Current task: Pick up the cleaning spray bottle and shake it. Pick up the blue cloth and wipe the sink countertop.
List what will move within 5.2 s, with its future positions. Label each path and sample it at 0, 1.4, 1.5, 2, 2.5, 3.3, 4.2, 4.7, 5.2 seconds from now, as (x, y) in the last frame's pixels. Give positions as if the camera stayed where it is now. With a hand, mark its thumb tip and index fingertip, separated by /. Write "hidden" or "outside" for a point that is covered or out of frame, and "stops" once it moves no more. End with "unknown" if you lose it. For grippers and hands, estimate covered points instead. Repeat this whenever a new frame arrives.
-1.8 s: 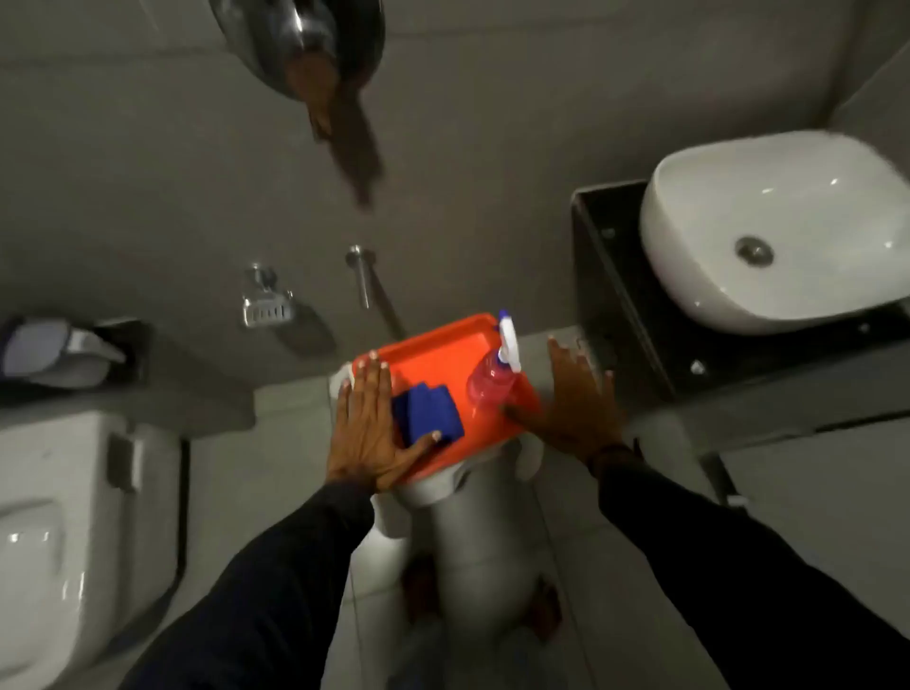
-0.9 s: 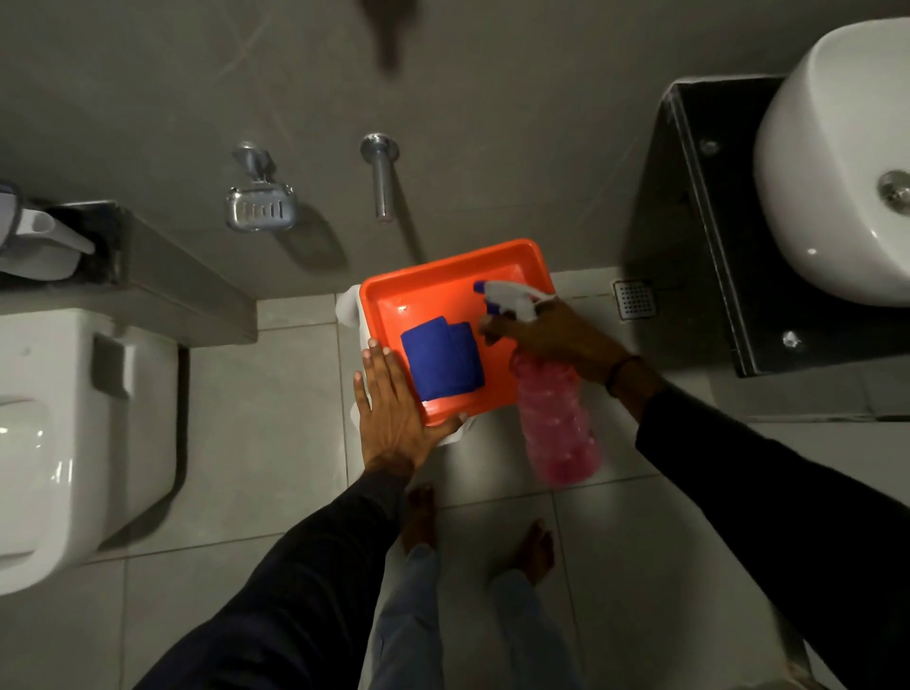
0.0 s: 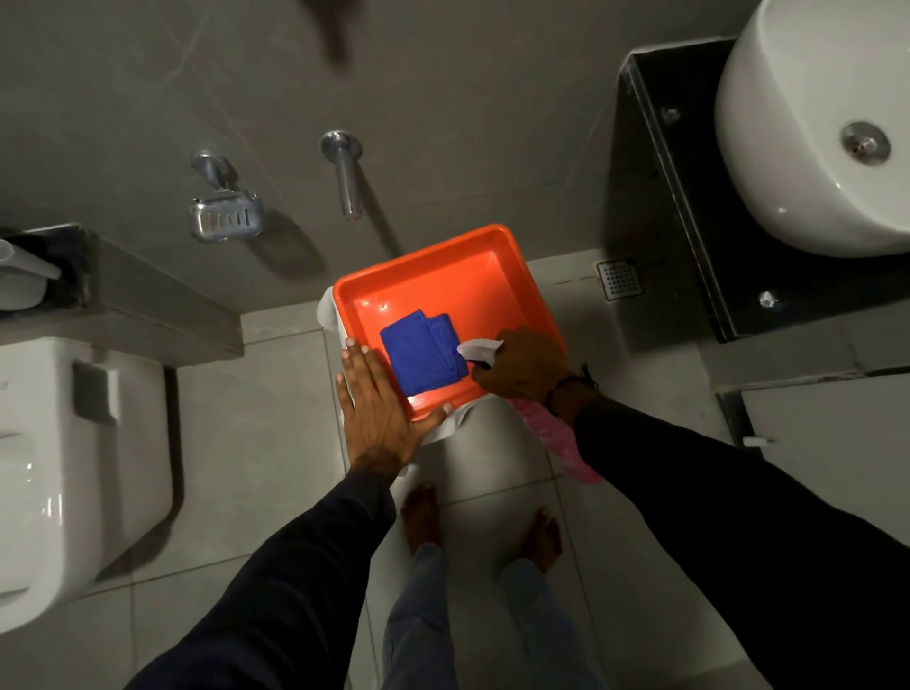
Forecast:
pink spray bottle: (537, 410) (512, 303) stops
folded blue cloth: (422, 351) (426, 343) (423, 343) (435, 370) (699, 392) (802, 312) (745, 242) (699, 136) (690, 107)
left hand: (448, 403)/(365, 352) (415, 366)/(402, 347) (408, 360)/(392, 345) (414, 377)/(408, 363) (666, 391)/(672, 374) (790, 319)/(770, 286) (744, 260)/(723, 214) (690, 141)/(677, 101) (688, 120)/(677, 82)
right hand: (474, 362)/(489, 345) (449, 357)/(468, 359) (441, 354)/(461, 354) (453, 382)/(471, 392) (715, 403)/(740, 404) outside (889, 164)/outside (889, 161)/outside (890, 164)/outside

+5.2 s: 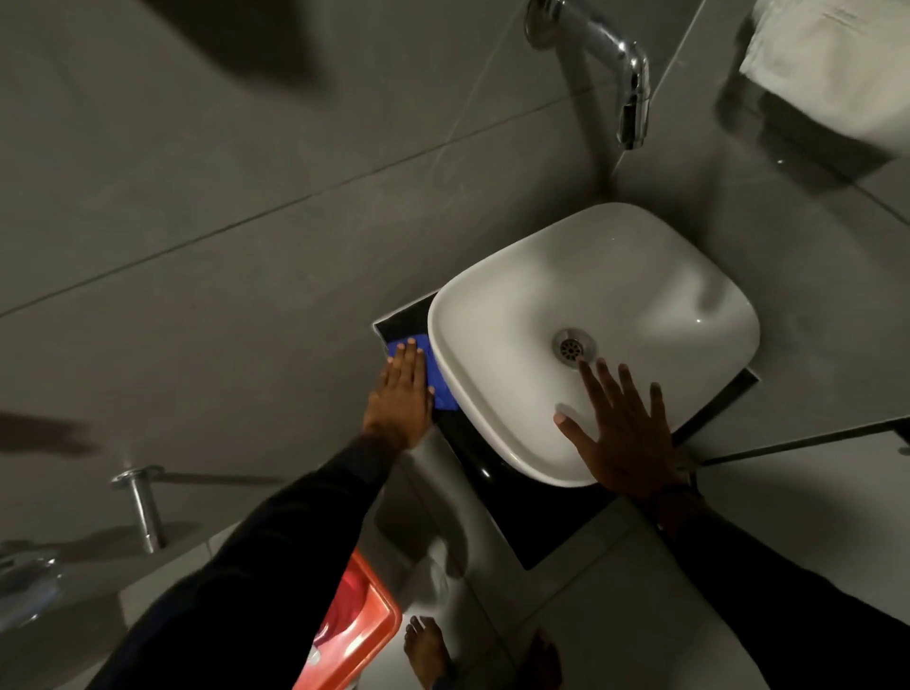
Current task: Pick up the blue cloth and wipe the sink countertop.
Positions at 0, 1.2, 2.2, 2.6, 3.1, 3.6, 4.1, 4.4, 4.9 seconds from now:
folded blue cloth: (424, 373) (545, 523) (566, 537) (568, 541) (651, 475) (707, 434) (708, 434) (736, 382) (699, 432)
left hand: (425, 384)/(410, 350) (555, 557)/(537, 500) (487, 533)/(468, 481) (584, 470)/(564, 410) (578, 464)/(557, 407) stops
right hand: (562, 416)/(588, 361) (562, 418)/(577, 365) (571, 576)/(558, 529) (560, 573)/(552, 518) (649, 503)/(644, 457) (706, 464)/(696, 424) (713, 454)/(701, 414) (738, 387)/(738, 356) (690, 450)/(697, 412)

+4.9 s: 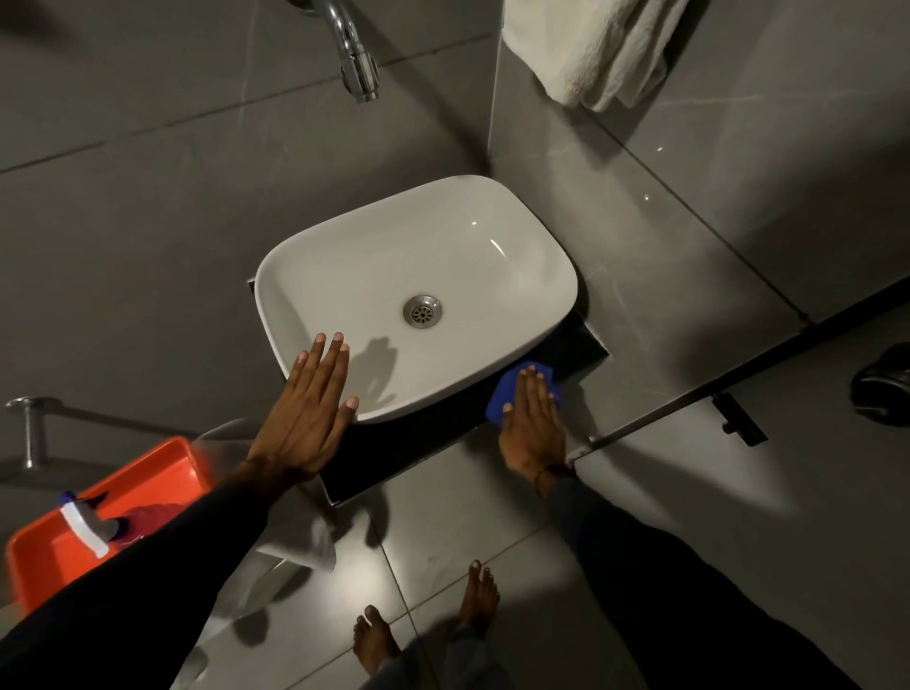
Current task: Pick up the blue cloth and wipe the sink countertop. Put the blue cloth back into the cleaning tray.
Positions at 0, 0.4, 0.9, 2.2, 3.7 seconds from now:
folded blue cloth: (520, 394) (496, 408) (505, 413) (423, 484) (8, 617)
left hand: (351, 397)/(340, 346) (349, 401)/(333, 353) (425, 422)/(425, 390) (393, 496)/(390, 488) outside
right hand: (507, 410)/(523, 376) (492, 415)/(504, 380) (518, 416)/(545, 378) (440, 490)/(448, 490) (44, 605)/(62, 597)

